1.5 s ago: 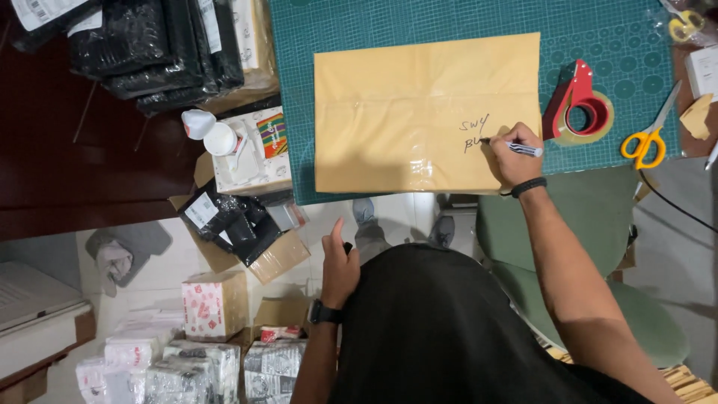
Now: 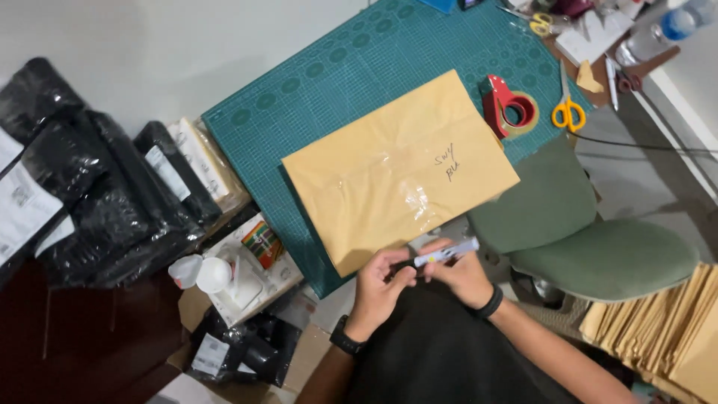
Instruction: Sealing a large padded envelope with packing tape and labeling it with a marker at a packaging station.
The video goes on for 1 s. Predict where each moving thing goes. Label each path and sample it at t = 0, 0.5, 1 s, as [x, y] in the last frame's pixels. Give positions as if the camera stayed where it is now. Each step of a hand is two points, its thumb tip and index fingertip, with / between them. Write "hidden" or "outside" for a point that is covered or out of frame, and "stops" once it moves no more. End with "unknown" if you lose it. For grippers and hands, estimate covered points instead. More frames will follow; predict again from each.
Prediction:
white marker with black cap: [443, 254] [580, 129] [552, 36]
left hand: [412, 270]/[404, 253] [312, 235]/[298, 231] [318, 225]/[331, 246]
right hand: [426, 267]/[425, 254] [569, 126]/[561, 133] [515, 84]/[515, 81]

